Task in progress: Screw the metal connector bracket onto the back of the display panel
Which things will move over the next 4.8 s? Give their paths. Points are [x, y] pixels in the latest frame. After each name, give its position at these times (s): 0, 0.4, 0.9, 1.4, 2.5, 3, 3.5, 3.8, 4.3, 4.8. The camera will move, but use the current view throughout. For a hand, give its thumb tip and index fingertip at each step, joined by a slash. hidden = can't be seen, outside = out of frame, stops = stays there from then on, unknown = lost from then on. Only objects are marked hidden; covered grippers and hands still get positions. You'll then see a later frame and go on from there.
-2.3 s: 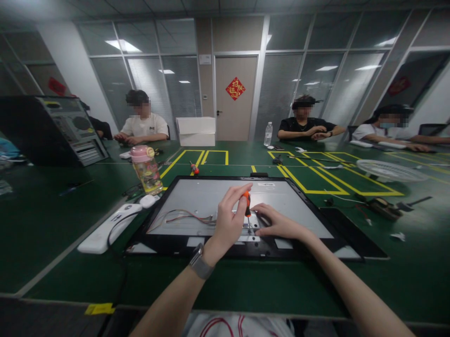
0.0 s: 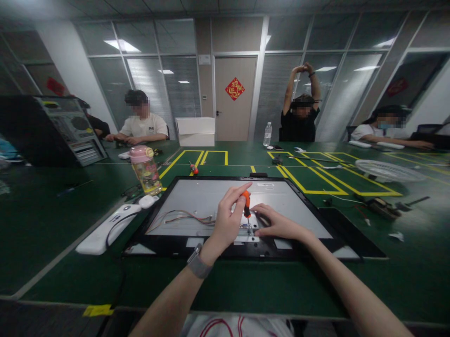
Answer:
left hand: [244, 197]/[253, 184] [247, 199]/[253, 185] [250, 200]/[256, 188] [250, 200]/[253, 187] [243, 196]/[251, 190] [240, 195]/[250, 191] [245, 196]/[251, 193] [246, 197]/[249, 197] [240, 194]/[248, 186] [238, 193]/[247, 187]

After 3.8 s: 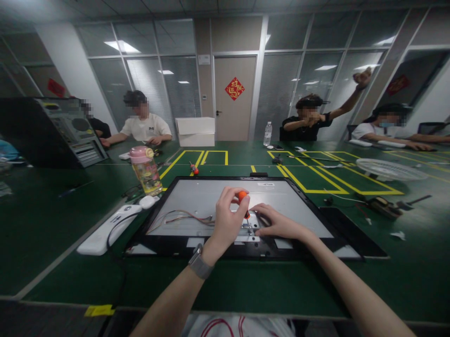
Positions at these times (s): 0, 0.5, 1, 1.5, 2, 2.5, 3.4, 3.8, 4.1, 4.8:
left hand: [246, 197]/[249, 197] [240, 194]/[248, 186] [238, 193]/[247, 187] [244, 195]/[251, 189] [237, 194]/[246, 186] [246, 196]/[250, 193] [243, 195]/[249, 185] [244, 195]/[248, 185] [244, 195]/[249, 184] [239, 195]/[248, 184]

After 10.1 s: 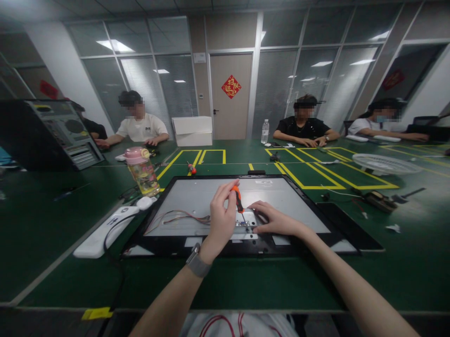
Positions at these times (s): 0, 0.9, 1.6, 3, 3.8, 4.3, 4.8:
left hand: [234, 191]/[240, 182] [237, 193]/[244, 187] [234, 192]/[242, 184] [233, 193]/[242, 187] [241, 195]/[246, 188] stops

